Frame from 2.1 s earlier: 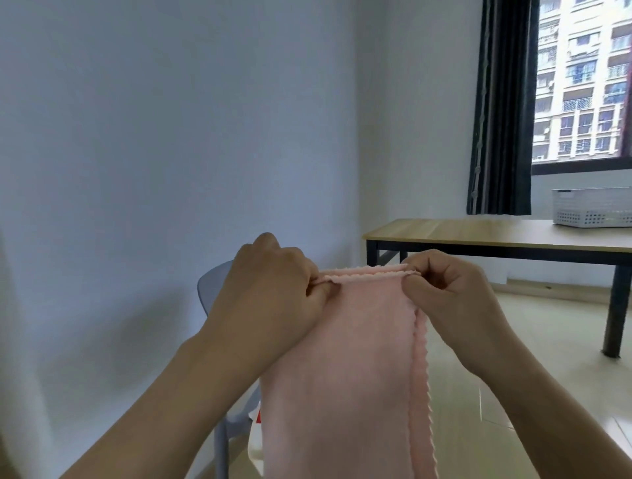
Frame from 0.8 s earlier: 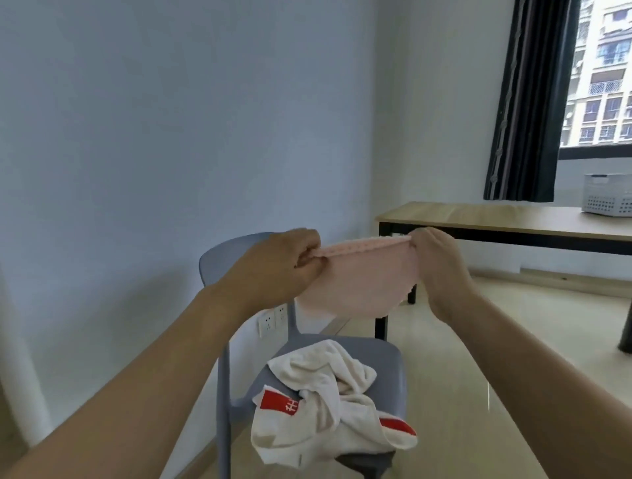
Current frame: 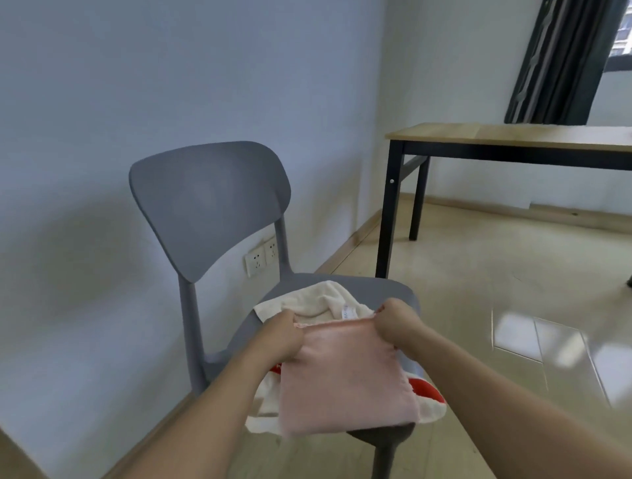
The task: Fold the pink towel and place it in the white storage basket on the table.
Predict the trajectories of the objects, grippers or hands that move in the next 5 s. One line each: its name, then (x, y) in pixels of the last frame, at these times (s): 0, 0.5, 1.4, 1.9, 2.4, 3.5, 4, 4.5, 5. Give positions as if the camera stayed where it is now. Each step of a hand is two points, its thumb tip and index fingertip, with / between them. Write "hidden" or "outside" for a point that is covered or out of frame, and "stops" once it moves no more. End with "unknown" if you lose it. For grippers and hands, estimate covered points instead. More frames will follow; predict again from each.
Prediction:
pink towel: (344, 377) (345, 355) (350, 374) (353, 358) (433, 349) (406, 245) outside outside outside
left hand: (294, 327)/(296, 333) (299, 285)/(311, 288) (318, 350)/(307, 357) (303, 321)/(307, 319) (363, 279)/(383, 281) (363, 221)/(371, 224) outside outside outside
right hand: (383, 317)/(375, 320) (375, 295)/(365, 298) (388, 342)/(396, 360) (382, 325)/(384, 335) (464, 287)/(449, 335) (435, 218)/(447, 229) outside outside outside

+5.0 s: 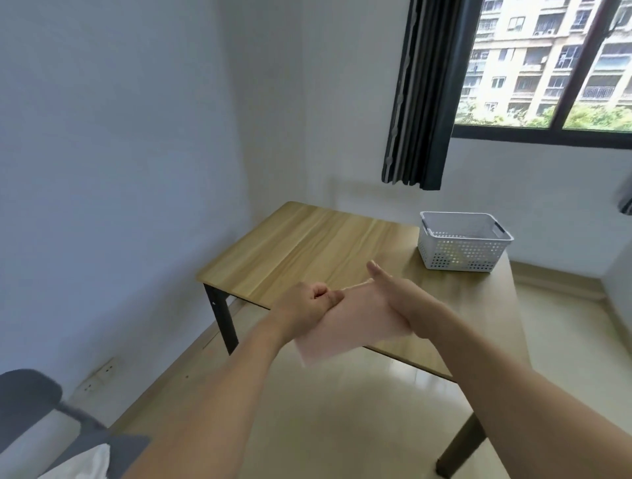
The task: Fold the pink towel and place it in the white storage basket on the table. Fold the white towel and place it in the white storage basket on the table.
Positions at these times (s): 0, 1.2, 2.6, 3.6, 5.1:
pink towel: (354, 322) (509, 205) (461, 236) (461, 236) hidden
left hand: (343, 291)/(326, 311) (497, 204)/(498, 211) (461, 211)/(453, 211) (421, 224)/(402, 212) outside
right hand: (365, 262)/(364, 290) (501, 179)/(499, 184) (478, 207)/(470, 206) (465, 221)/(452, 208) (22, 346)/(41, 317)

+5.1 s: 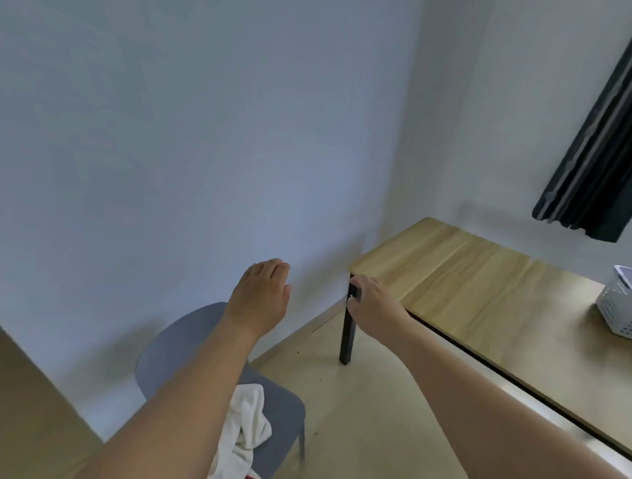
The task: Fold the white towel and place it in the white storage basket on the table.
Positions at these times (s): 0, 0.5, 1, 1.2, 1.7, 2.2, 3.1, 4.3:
white towel with red stripes: (237, 439) (237, 439) (237, 439) (234, 438) (211, 455) outside (146, 436) outside
left hand: (286, 283)/(284, 265) (192, 294)/(199, 286) (220, 389)/(224, 382) (226, 389)/(229, 379) (212, 396)/(213, 401) (116, 429)/(117, 421) (130, 294)/(125, 293) (174, 438)/(183, 432)
right hand: (353, 294)/(351, 275) (265, 303)/(272, 290) (256, 391)/(264, 381) (251, 402)/(262, 392) (237, 421)/(238, 421) (207, 454)/(223, 440) (220, 318)/(210, 316) outside/(265, 466)

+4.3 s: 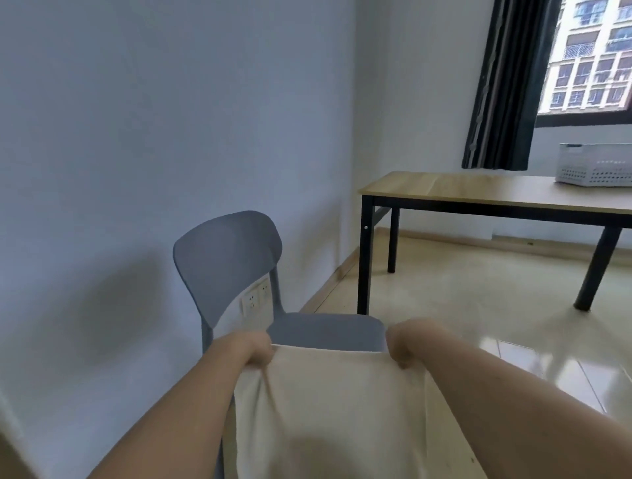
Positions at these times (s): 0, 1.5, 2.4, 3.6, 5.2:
white towel with red stripes: (334, 420) (345, 404) (353, 422) (375, 423) (343, 371)
left hand: (260, 355)/(262, 354) (323, 345)/(332, 323) (341, 366)/(352, 372) (388, 364)/(380, 383) (337, 300)/(323, 306)
right hand: (403, 357)/(400, 345) (385, 352)/(384, 353) (426, 389)/(417, 385) (408, 340)/(400, 339) unknown

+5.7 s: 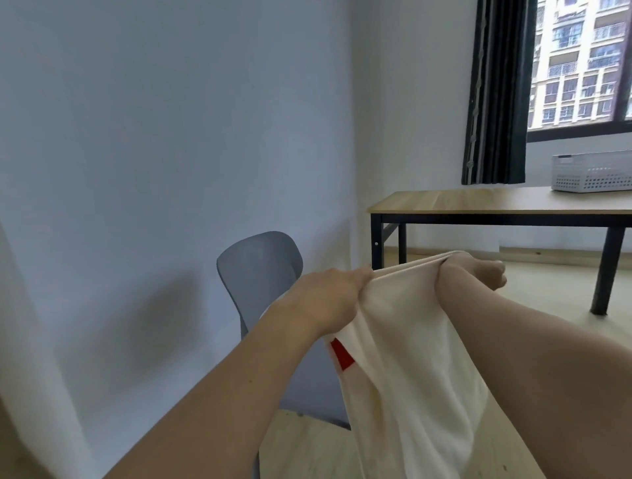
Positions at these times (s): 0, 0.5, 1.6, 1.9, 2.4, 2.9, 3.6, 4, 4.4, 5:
white towel with red stripes: (415, 370) (374, 276) (383, 387) (375, 386) (387, 362) (395, 368) (379, 367) (388, 395) (364, 389) (338, 396)
left hand: (348, 287)/(371, 285) (315, 244)/(319, 246) (340, 356)/(335, 360) (340, 354)/(341, 358) (335, 329)/(333, 334) (315, 343)/(322, 338) (298, 341)/(295, 330) (327, 367)/(328, 368) (315, 380)/(304, 383) (286, 413)/(297, 407)

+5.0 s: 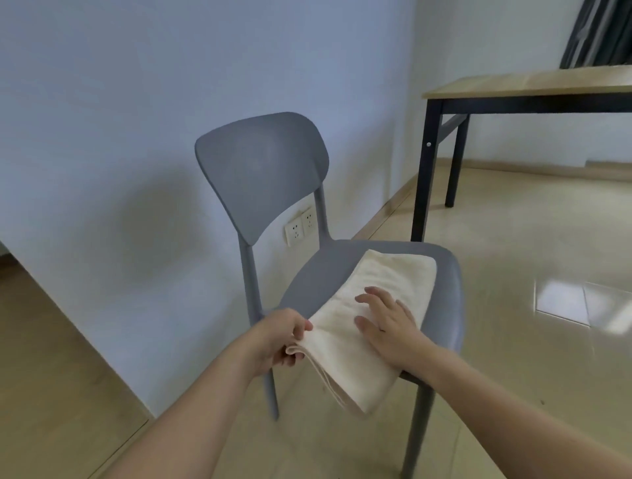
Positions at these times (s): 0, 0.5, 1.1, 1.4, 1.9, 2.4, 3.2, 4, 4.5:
white towel with red stripes: (360, 326) (379, 330) (369, 301) (369, 295) (368, 298) (368, 299) (372, 299) (370, 299) (382, 297)
left hand: (293, 339)/(308, 333) (336, 336)/(342, 326) (331, 255)/(331, 271) (337, 257)/(336, 270) (335, 263)/(329, 270) (346, 278)/(343, 285) (359, 293)/(340, 289) (375, 332)/(367, 313) (338, 307)/(353, 288)
right hand: (360, 317)/(356, 298) (388, 399)/(407, 342) (403, 256)/(398, 272) (400, 257)/(396, 267) (398, 256)/(404, 269) (387, 267)/(398, 271) (409, 295)/(410, 292) (411, 283)/(414, 276) (395, 297)/(396, 276)

